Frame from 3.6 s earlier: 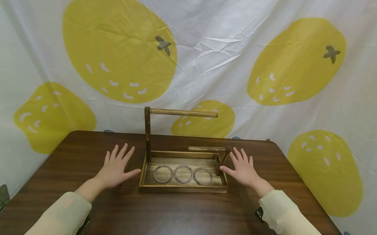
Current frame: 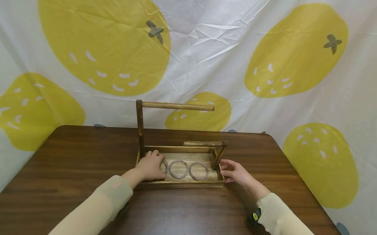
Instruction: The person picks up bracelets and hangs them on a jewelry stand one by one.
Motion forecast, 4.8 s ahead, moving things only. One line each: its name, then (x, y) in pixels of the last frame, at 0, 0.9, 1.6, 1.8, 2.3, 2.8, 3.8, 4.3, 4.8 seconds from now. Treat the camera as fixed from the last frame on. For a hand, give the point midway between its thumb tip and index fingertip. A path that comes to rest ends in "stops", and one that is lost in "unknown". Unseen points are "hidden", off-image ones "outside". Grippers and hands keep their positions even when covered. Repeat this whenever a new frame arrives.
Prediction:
translucent pale bangle: (158, 168) (160, 158) (163, 152) (164, 151) (166, 149) (170, 146) (177, 145) (179, 144) (182, 144)
left hand: (169, 164) (169, 155) (172, 149) (172, 148) (174, 146) (178, 143) (183, 141) (185, 140) (187, 141)

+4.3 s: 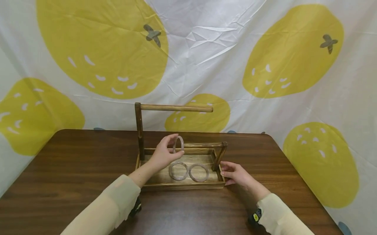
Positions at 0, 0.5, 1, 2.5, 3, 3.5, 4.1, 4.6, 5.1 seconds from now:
translucent pale bangle: (178, 146) (181, 146) (184, 145) (190, 146) (193, 147) (196, 147) (202, 149) (207, 150) (210, 149)
left hand: (184, 142) (186, 142) (189, 142) (193, 143) (195, 144) (198, 145) (205, 147) (210, 148) (213, 147)

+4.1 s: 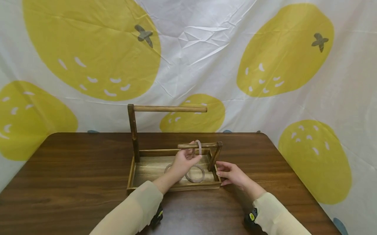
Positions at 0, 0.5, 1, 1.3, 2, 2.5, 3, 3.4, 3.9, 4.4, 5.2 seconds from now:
translucent pale bangle: (197, 149) (202, 150) (206, 149) stops
left hand: (200, 147) (205, 148) (208, 147) (208, 147) (195, 145) (185, 148) (183, 155) (183, 162) (184, 165) (183, 168) (181, 167)

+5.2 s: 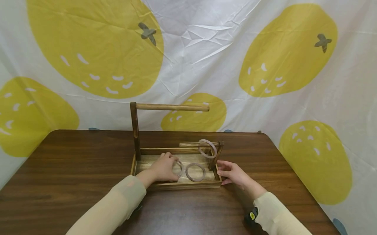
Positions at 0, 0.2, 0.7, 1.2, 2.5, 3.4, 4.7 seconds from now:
translucent pale bangle: (174, 168) (174, 168) (172, 164) (171, 161) (170, 154) (170, 148) (179, 145)
left hand: (182, 166) (181, 164) (179, 162) (178, 159) (177, 152) (176, 146) (183, 143)

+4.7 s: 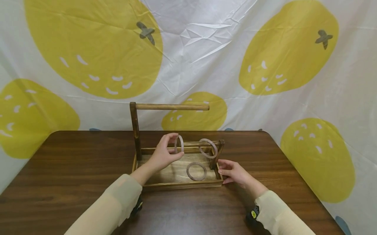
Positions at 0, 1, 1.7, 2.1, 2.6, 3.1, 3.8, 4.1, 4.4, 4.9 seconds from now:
translucent pale bangle: (179, 145) (186, 146) (190, 146) (192, 146) (196, 148) stops
left hand: (184, 142) (191, 143) (194, 144) (195, 143) (198, 145) (201, 144) (192, 144) (189, 144) (189, 146) (190, 155)

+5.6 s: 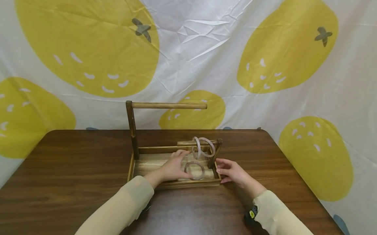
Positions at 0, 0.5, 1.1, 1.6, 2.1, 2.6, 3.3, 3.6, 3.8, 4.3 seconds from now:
translucent pale bangle: (194, 170) (194, 170) (195, 171) (192, 170) (185, 166) (180, 161) (176, 156) (173, 154) (173, 154) (170, 151)
left hand: (195, 161) (198, 164) (201, 166) (198, 167) (190, 162) (186, 159) (182, 153) (181, 152) (180, 152) (178, 149)

